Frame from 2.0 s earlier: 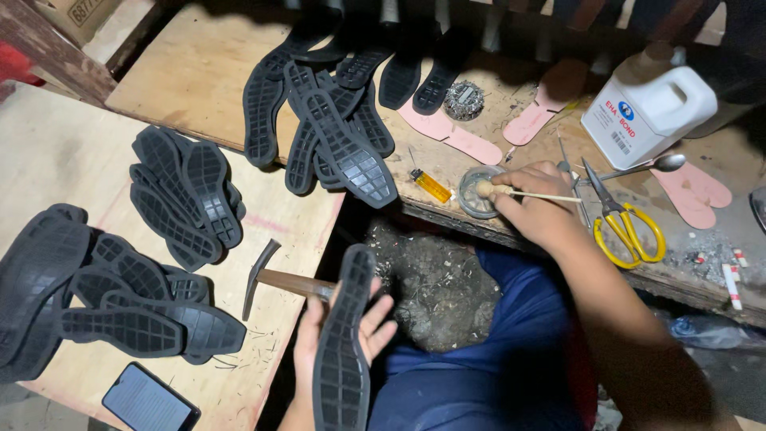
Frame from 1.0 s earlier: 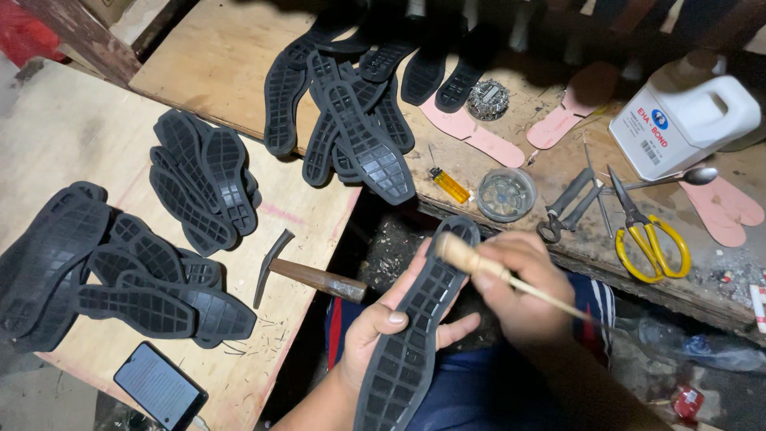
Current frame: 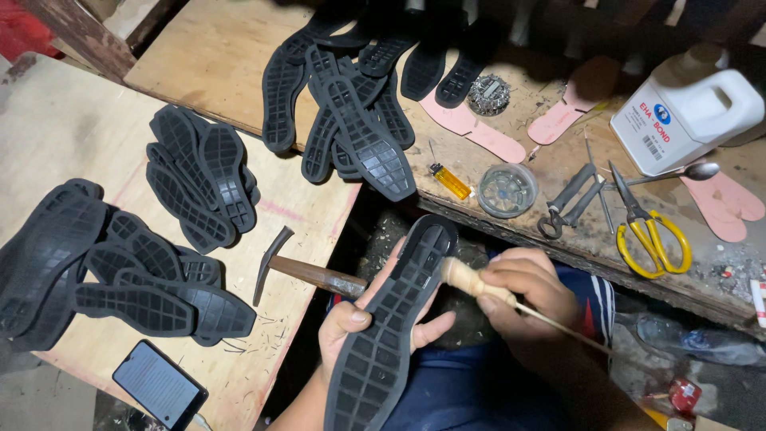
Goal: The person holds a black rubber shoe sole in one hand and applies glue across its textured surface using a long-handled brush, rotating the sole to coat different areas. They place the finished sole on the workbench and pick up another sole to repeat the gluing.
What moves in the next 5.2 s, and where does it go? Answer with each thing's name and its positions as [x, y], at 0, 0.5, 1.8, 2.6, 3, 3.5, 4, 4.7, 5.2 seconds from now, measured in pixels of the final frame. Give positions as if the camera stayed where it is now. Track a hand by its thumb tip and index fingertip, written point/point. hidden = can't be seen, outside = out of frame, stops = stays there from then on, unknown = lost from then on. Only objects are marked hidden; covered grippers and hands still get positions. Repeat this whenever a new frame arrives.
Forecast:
long-handled glue brush: [515, 303] [489, 336] [516, 284] [501, 332] [501, 302] [542, 193] [539, 237] [490, 326] [476, 313]
black rubber shoe sole: [389, 326] [393, 325] [404, 306] [406, 269] [412, 275] [392, 270] [402, 239] [419, 227] [431, 237]
left hand: [359, 320]/[416, 241] [366, 303]/[423, 237] [362, 305]/[425, 251] [365, 266]/[424, 222] [373, 265]/[432, 218] [343, 270]/[412, 223] [362, 232]/[422, 199] [380, 213]/[425, 171] [404, 214]/[435, 180]
right hand: [483, 290]/[489, 270] [455, 322]/[463, 299] [483, 284]/[486, 264] [468, 323]/[472, 311] [466, 308]/[469, 289] [510, 195]/[520, 186] [507, 241]/[502, 223] [453, 324]/[455, 304] [441, 316]/[441, 290]

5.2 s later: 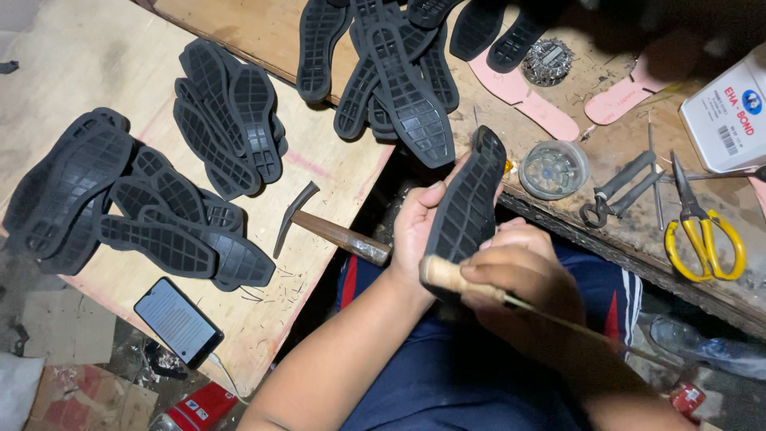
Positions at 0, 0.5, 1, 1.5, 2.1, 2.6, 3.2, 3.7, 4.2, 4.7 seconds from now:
long-handled glue brush: [506, 298] [507, 323] [521, 261] [601, 239] [500, 277] [509, 264] [465, 304] [495, 324] [506, 291] [503, 279]
black rubber shoe sole: [464, 213] [459, 211] [460, 237] [446, 240] [443, 260] [443, 260] [456, 207] [422, 187] [440, 214] [438, 211]
left hand: [439, 186]/[477, 152] [421, 182]/[475, 147] [405, 193]/[482, 171] [359, 205]/[456, 173] [368, 200]/[469, 184] [367, 201]/[475, 188] [379, 166]/[467, 145] [345, 145]/[426, 109] [356, 167]/[456, 142] [354, 166]/[450, 139]
right hand: [467, 296]/[473, 269] [466, 310]/[468, 297] [475, 252]/[484, 232] [547, 219]/[563, 199] [456, 255]/[460, 242] [485, 244]/[494, 225] [433, 303]/[434, 282] [457, 327]/[454, 313] [474, 290]/[466, 273] [456, 286]/[459, 269]

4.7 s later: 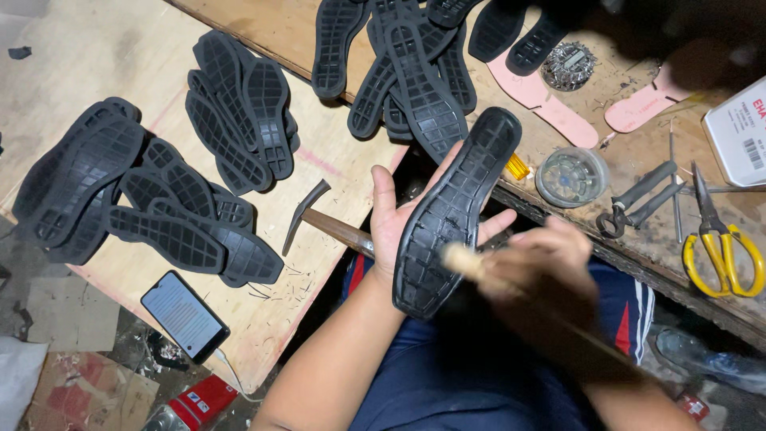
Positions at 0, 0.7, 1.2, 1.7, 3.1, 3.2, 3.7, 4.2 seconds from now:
long-handled glue brush: [517, 289] [575, 223] [553, 253] [529, 269] [594, 250] [589, 274] [562, 270] [536, 294]
black rubber shoe sole: [452, 215] [438, 252] [415, 269] [414, 280] [410, 282] [405, 274] [432, 261] [441, 248]
left hand: [368, 167]/[467, 143] [403, 205]/[464, 182] [389, 226]/[451, 209] [398, 245]/[454, 224] [385, 244]/[447, 220] [379, 236]/[439, 212] [405, 222]/[467, 188] [418, 205]/[475, 180]
right hand: [468, 293]/[472, 277] [524, 222]/[534, 207] [518, 241]/[530, 222] [503, 244]/[516, 227] [566, 251]/[567, 230] [551, 269]/[551, 249] [521, 264]/[533, 242] [499, 288]/[510, 264]

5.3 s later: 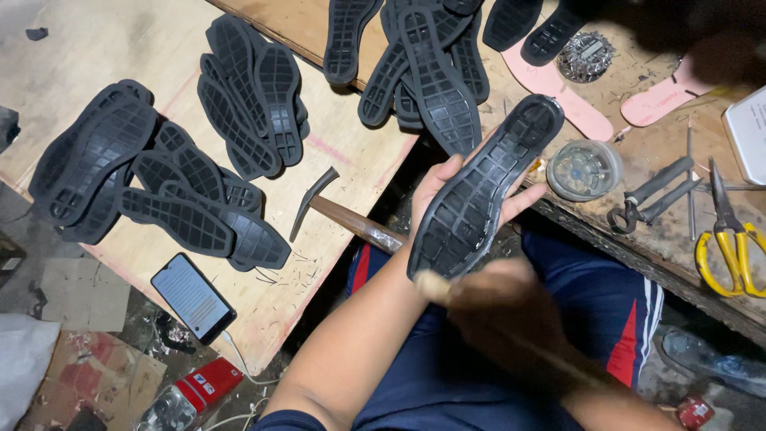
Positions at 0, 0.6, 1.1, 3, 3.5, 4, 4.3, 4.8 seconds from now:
long-handled glue brush: [493, 321] [492, 305] [585, 234] hidden hidden hidden [550, 317] [630, 221]
black rubber shoe sole: [481, 192] [482, 221] [438, 243] outside outside outside stops
black rubber shoe sole: [348, 24] [348, 24] [348, 24] [348, 24] [348, 24] [349, 7] [336, 15] [339, 224]
left hand: [461, 158]/[506, 127] [453, 168]/[513, 151] [407, 187]/[466, 173] outside outside [357, 42]/[323, 19] [348, 60]/[317, 39] [264, 157]/[303, 153]
right hand: [454, 298]/[435, 276] [461, 279]/[466, 261] [546, 225]/[560, 209] unknown

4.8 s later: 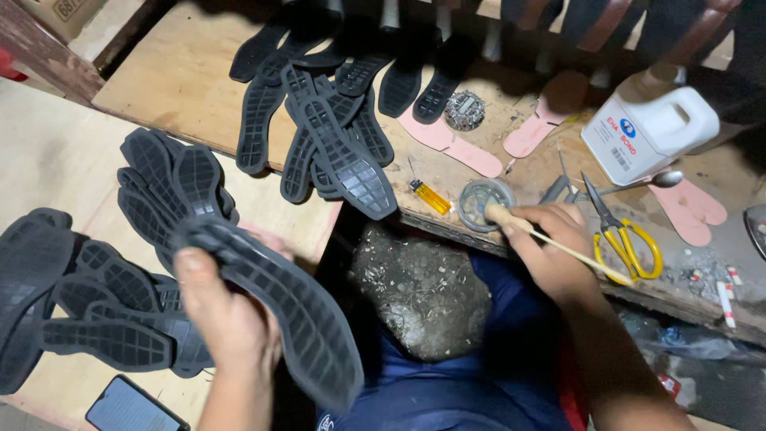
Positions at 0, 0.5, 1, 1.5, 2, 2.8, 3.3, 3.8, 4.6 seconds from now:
long-handled glue brush: [535, 233] [522, 212] [493, 289] [500, 295] [524, 280] [502, 277] [500, 304] [474, 342] [490, 305]
black rubber shoe sole: [281, 299] [366, 368] [396, 364] [396, 347] [373, 355] [377, 317] [381, 320] [380, 304] [379, 309]
left hand: [187, 261]/[230, 243] [360, 345]/[386, 292] [392, 339]/[426, 267] [387, 349]/[410, 270] [354, 340]/[413, 266] [339, 310]/[402, 256] [338, 323]/[412, 272] [333, 305]/[402, 247] [343, 291]/[400, 241]
right hand: [510, 233]/[516, 218] [498, 208]/[506, 198] [465, 292]/[466, 271] [472, 285]/[479, 269] [498, 279]/[502, 262] [478, 275]/[480, 252] [469, 303]/[474, 283] [442, 342]/[415, 328] [456, 306]/[460, 287]

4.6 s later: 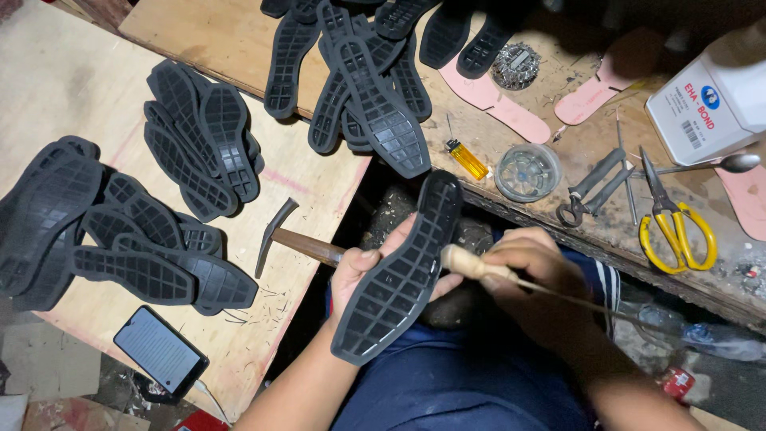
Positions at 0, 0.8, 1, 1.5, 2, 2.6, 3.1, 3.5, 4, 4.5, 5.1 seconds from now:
long-handled glue brush: [519, 281] [498, 322] [504, 307] [503, 310] [477, 319] [472, 322] [497, 285] [468, 327] [495, 276] [458, 283] [450, 292]
black rubber shoe sole: [401, 273] [411, 233] [414, 225] [419, 211] [425, 214] [429, 215] [441, 224] [440, 232] [409, 248] [396, 245] [398, 243]
left hand: [367, 250]/[430, 205] [370, 228]/[425, 166] [376, 221]/[423, 155] [389, 202]/[420, 142] [400, 202]/[426, 152] [405, 213]/[432, 153] [422, 217]/[448, 163] [376, 211]/[448, 176] [343, 227]/[419, 179] [359, 223]/[401, 175] [357, 220]/[401, 176]
right hand: [483, 279]/[489, 260] [473, 289]/[475, 274] [469, 311]/[474, 290] [458, 311]/[463, 291] [442, 323]/[440, 306] [440, 317]/[440, 298] [446, 272]/[450, 247] [434, 271]/[436, 258] [465, 268]/[469, 227] [434, 302]/[448, 244] [441, 316]/[449, 290]

